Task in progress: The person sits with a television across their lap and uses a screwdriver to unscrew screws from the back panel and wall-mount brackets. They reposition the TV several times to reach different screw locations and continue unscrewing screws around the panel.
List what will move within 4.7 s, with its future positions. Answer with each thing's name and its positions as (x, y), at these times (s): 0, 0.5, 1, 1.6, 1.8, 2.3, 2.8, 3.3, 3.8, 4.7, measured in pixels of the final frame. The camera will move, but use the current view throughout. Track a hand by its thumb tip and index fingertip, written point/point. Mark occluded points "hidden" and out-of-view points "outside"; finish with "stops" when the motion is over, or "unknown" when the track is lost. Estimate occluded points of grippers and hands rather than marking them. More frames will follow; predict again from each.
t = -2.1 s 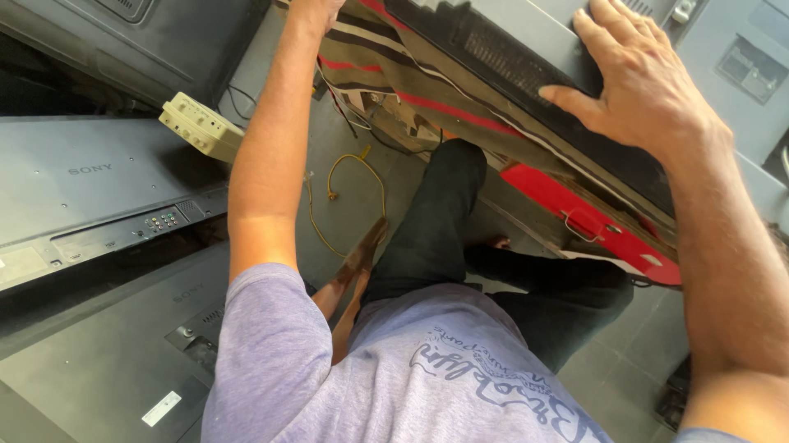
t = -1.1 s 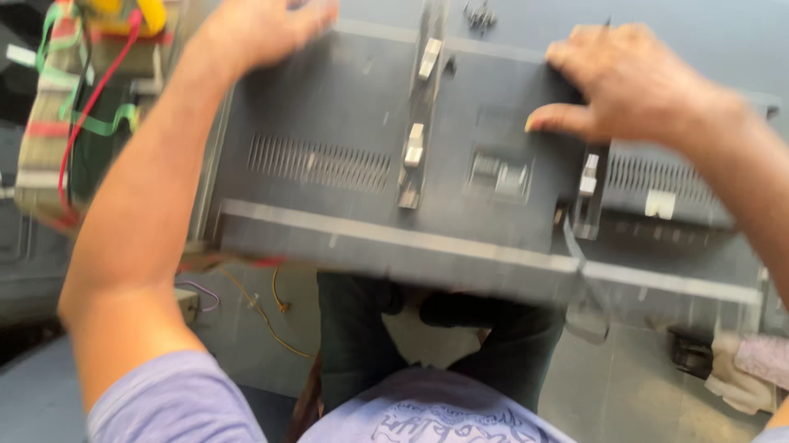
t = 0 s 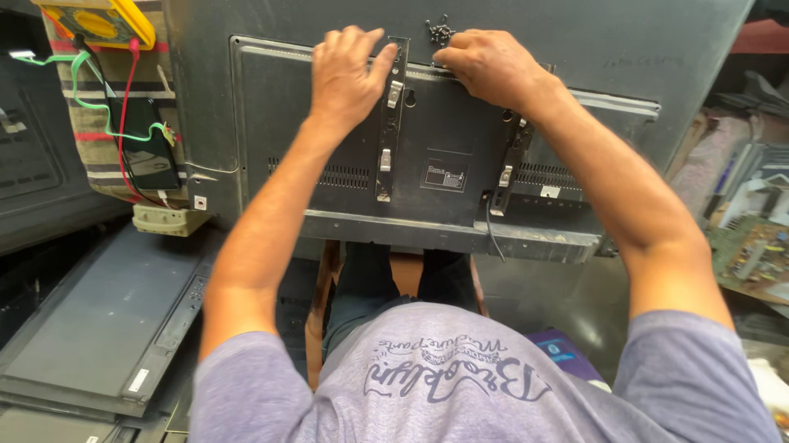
left hand: (394, 50)/(381, 35) (411, 46)/(397, 56) (403, 42)/(393, 50) (372, 45)/(366, 55) (353, 44)/(350, 52) (399, 17)/outside (526, 207)/(575, 159) (523, 190)/(546, 151) (526, 194)/(557, 159) (522, 189)/(546, 159)
right hand: (453, 68)/(440, 58) (458, 68)/(452, 65) (467, 39)/(459, 39) (602, 138)/(635, 117) (576, 133)/(622, 112) (670, 208)/(652, 208) (560, 203)/(568, 208) (545, 196)/(556, 200) (561, 182)/(556, 169) (555, 190)/(546, 182)

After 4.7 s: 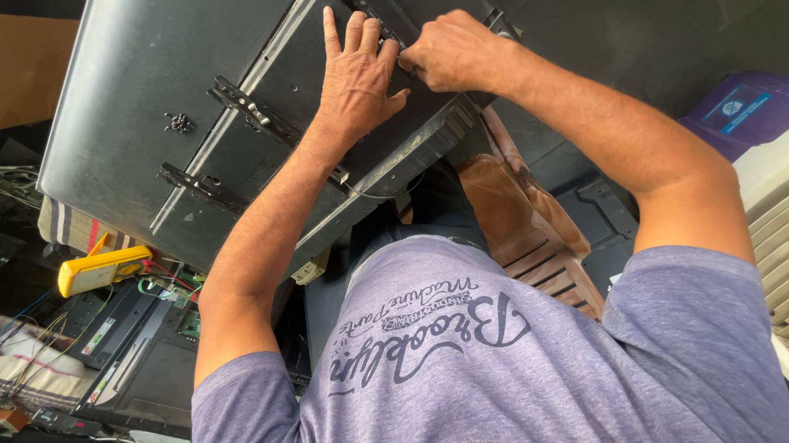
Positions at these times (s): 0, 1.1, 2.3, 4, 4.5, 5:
left hand: (406, 93)/(390, 53) (399, 73)/(400, 63) (408, 53)/(405, 44) unknown
right hand: (424, 68)/(413, 68) (447, 36)/(439, 33) (437, 26)/(434, 28) (294, 155)/(302, 153) (291, 173)/(299, 171) (229, 221)/(220, 205)

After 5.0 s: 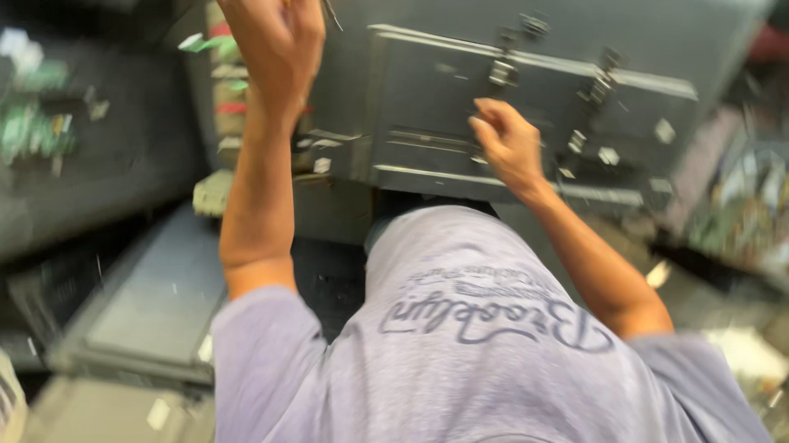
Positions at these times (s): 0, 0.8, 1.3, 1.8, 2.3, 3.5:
screwdriver with red-orange handle: hidden (665, 183) (591, 156) (584, 153) (596, 155) hidden
right hand: (476, 123)/(479, 107) (630, 185)/(625, 178) (603, 149)/(591, 150) (591, 145)/(582, 148) (609, 148)/(599, 147) (617, 159)/(610, 161)

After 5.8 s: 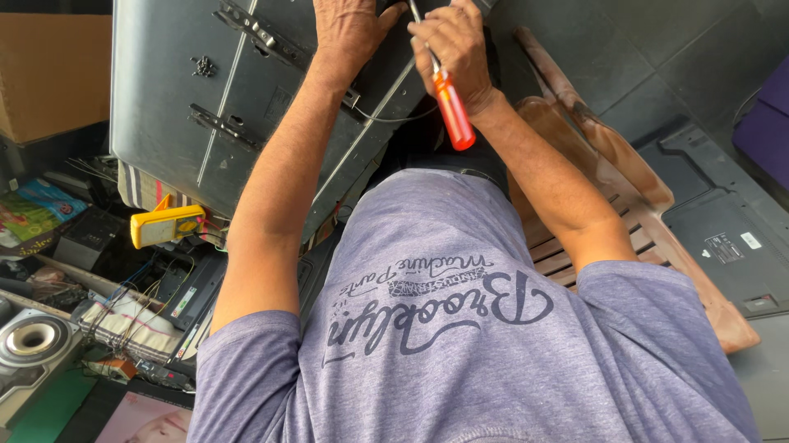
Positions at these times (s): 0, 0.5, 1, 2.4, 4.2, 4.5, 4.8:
screwdriver with red-orange handle: (441, 80) (442, 81) (489, 53) outside outside outside outside
right hand: (416, 39)/(412, 29) (421, 44)/(414, 37) (451, 25)/(441, 18) outside outside outside outside

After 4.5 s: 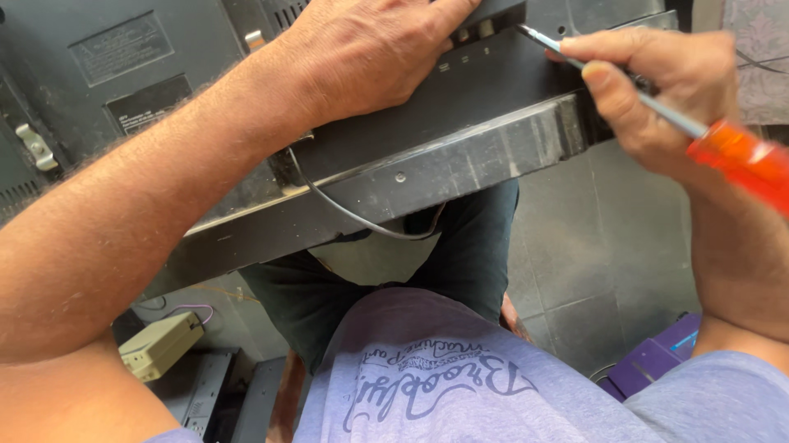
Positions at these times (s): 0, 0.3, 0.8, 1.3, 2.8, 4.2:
large dark grey flat-screen television: (129, 37) (129, 37) (129, 37) (129, 37) (179, 90) (198, 86)
screwdriver with red-orange handle: (703, 135) (712, 85) (715, 70) (712, 68) (654, 220) (612, 272)
right hand: (604, 59)/(580, 44) (580, 38)/(562, 37) (574, 29)/(555, 32) (569, 30)/(547, 32) (698, 136)/(680, 110) (617, 203)/(604, 175)

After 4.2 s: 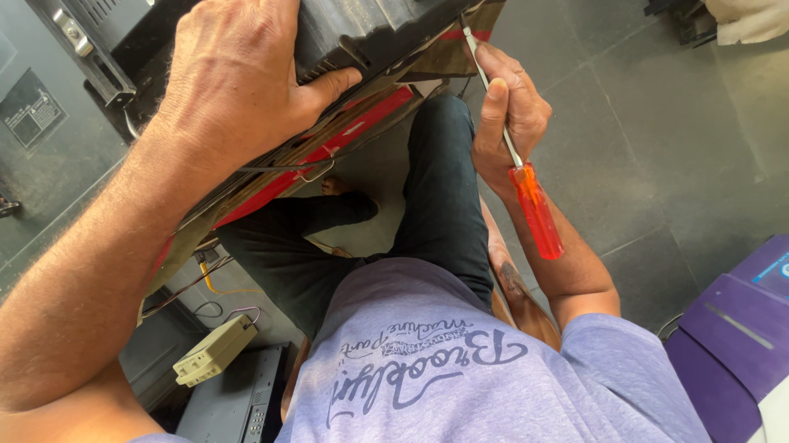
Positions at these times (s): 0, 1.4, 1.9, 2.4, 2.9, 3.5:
large dark grey flat-screen television: (62, 74) (57, 74) (81, 64) (108, 36) (65, 77) outside
screwdriver with red-orange handle: (519, 166) (514, 173) (541, 167) (654, 50) (647, 10) outside
left hand: (352, 80)/(289, 13) (358, 79)/(301, 14) (382, 86)/(329, 0) (446, 57)/outside (415, 38)/outside (210, 231)/(103, 208)
right hand: (494, 81)/(478, 55) (484, 97)/(464, 76) (520, 83)/(503, 58) outside outside outside

